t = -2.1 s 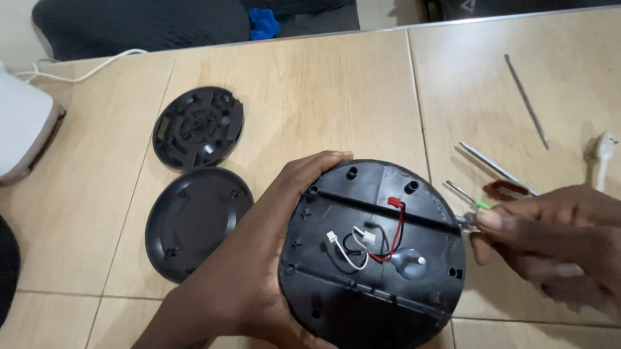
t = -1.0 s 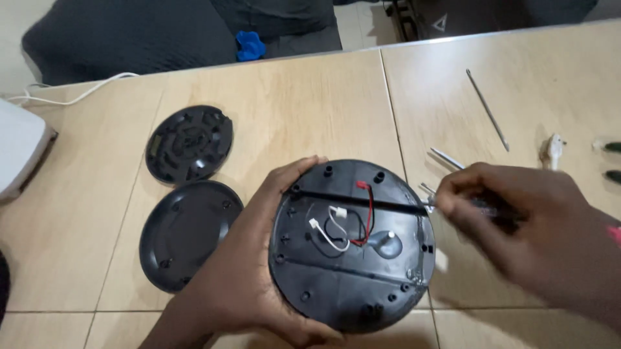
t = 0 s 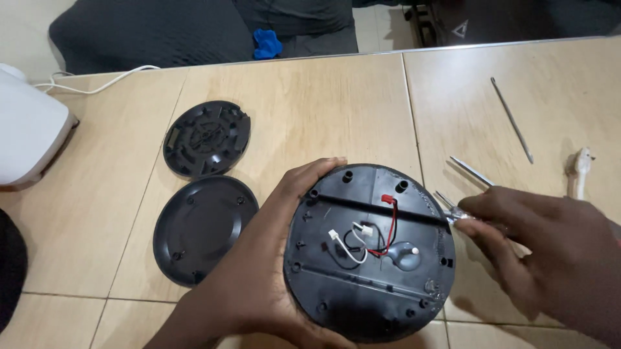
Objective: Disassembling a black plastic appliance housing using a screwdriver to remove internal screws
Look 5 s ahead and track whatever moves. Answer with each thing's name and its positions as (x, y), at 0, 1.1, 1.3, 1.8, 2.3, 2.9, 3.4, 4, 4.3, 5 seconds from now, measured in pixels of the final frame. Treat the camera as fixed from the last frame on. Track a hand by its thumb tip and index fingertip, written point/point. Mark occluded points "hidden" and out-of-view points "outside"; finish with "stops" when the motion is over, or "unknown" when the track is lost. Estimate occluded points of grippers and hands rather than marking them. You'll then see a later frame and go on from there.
round black plastic appliance housing: (369, 252) (356, 251) (358, 250) (358, 252) (359, 249) (351, 246) (342, 231) (343, 234) (345, 231) (346, 236)
clear-handled screwdriver: (461, 216) (515, 223) (521, 273) (515, 309) (516, 293) (460, 280) (450, 258) (446, 263) (449, 265) (451, 270)
left hand: (349, 347)/(339, 161) outside/(321, 162) (340, 345)/(319, 163) (339, 348)/(319, 166) (344, 346)/(321, 166) (336, 345)/(313, 160) (334, 322)/(300, 153) (338, 322)/(299, 156) stops
right hand: (465, 220)/(462, 226) (522, 226)/(509, 235) (541, 268)/(524, 288) (525, 307)/(510, 303) (528, 298)/(516, 294) (461, 280)/(466, 284) (458, 262)/(454, 261) (446, 269)/(450, 259) (451, 278)/(455, 255) (455, 280)/(462, 262)

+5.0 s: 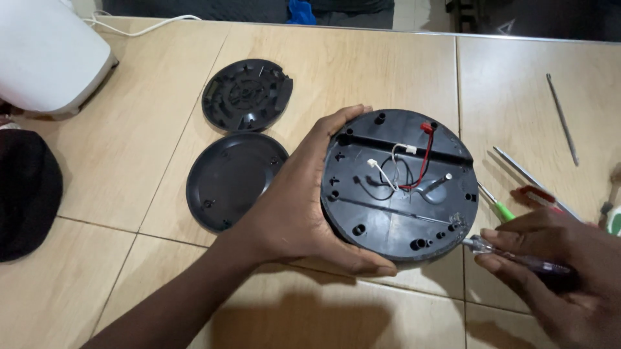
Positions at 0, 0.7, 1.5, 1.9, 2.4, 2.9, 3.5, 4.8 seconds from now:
right hand: (485, 257)/(496, 239) (491, 257)/(490, 237) (490, 250)/(488, 250) (496, 244)/(491, 254) (483, 247)/(481, 231) (494, 247)/(482, 240) (489, 249)/(485, 283) (475, 251)/(479, 239)

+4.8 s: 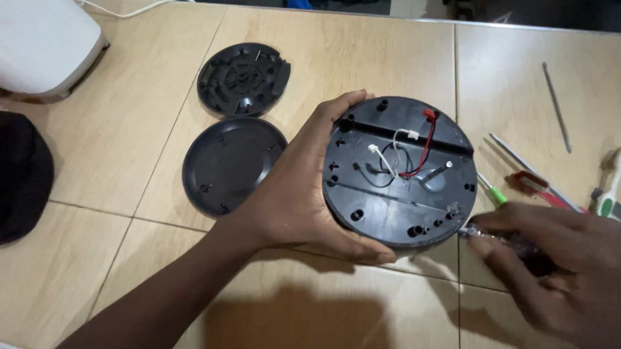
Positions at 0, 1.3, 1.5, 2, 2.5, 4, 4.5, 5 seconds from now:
round black plastic appliance housing: (400, 174) (403, 173) (405, 174) (405, 176) (406, 177) (422, 193) (427, 198) (460, 175)
clear-handled screwdriver: (474, 232) (487, 225) (484, 227) (478, 228) (489, 231) outside (587, 280) (605, 276)
left hand: (383, 259)/(366, 94) (391, 255)/(366, 94) (394, 261)/(371, 94) (393, 269)/(369, 92) (392, 262)/(370, 96) (377, 242)/(385, 106) (399, 297)/(397, 102) (423, 217)/(397, 93)
right hand: (474, 244)/(477, 233) (490, 215)/(491, 204) (484, 225)/(496, 214) (491, 218)/(492, 218) (482, 238)/(488, 218) (459, 278)/(534, 239) (455, 290)/(517, 259) (457, 259)/(537, 199)

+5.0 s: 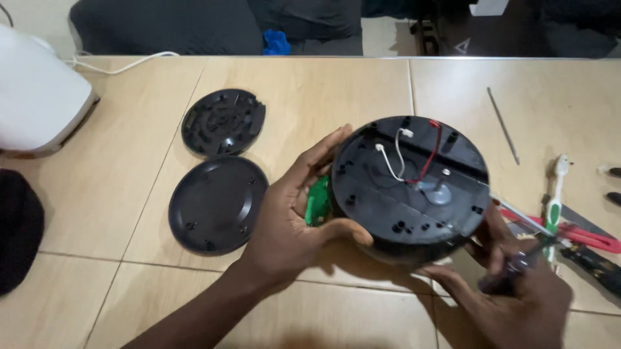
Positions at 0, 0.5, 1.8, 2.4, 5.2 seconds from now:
round black plastic appliance housing: (409, 191) (381, 159) (373, 158) stops
clear-handled screwdriver: (519, 264) (445, 208) (437, 277) stops
long screwdriver with black and yellow handle: (563, 244) (563, 244) (563, 244) (611, 242) hidden
left hand: (370, 230)/(343, 129) (347, 177)/(330, 116) (432, 263)/(446, 227) (577, 306)/(588, 280) (581, 214)/(574, 212)
right hand: (424, 267)/(483, 205) (381, 233)/(437, 194) (548, 270)/(566, 242) outside unknown

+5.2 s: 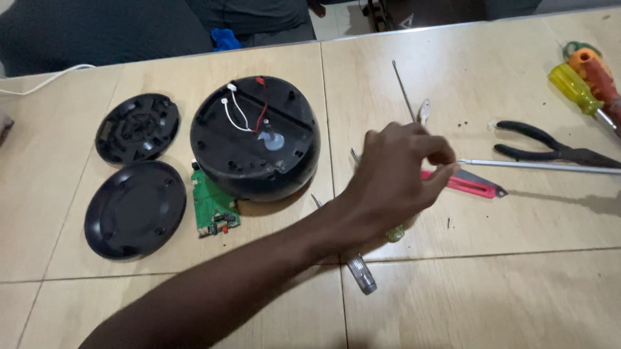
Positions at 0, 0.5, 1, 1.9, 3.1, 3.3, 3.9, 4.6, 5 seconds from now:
round black plastic appliance housing: (255, 139) (255, 139) (255, 139) (255, 149) (287, 169) (291, 167) (290, 165) (282, 152) (282, 144)
small silver screw: (458, 162) (307, 230) (295, 227) (318, 158) (373, 177) (376, 175) (372, 169) (352, 171) (351, 168)
left hand: (452, 172)/(450, 171) (303, 236)/(302, 231) (287, 226)/(293, 222) (277, 219)/(187, 133) (232, 216)/(231, 141) (241, 214)/(233, 142) (247, 212)/(235, 140) (230, 179)/(220, 132) (250, 204)/(209, 125)

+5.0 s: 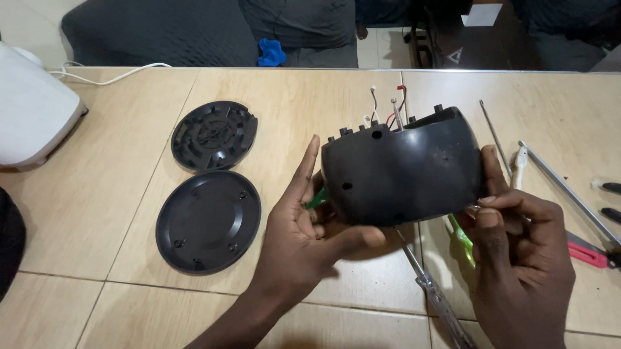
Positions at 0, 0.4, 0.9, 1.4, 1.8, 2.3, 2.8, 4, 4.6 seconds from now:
round black plastic appliance housing: (402, 171) (399, 172) (402, 179) (397, 187) (397, 187) (395, 188) (396, 187) (384, 186) (380, 172)
small silver screw: (475, 207) (468, 214) (475, 217) (461, 236) (451, 247) (445, 252) (448, 247) hidden hidden
left hand: (375, 234)/(312, 138) (376, 237)/(314, 134) (375, 244)/(324, 145) (383, 260)/(323, 163) (370, 253)/(334, 162) (372, 252)/(331, 173) (372, 252)/(333, 169) (376, 249)/(319, 161) (375, 235)/(309, 156)
right hand: (488, 208)/(491, 206) (486, 216)/(488, 215) (490, 216)/(489, 219) (472, 232)/(471, 235) (466, 248)/(453, 259) (456, 258)/(448, 259) (460, 245)/(447, 253) (448, 269)/(440, 268) (470, 233)/(469, 226)

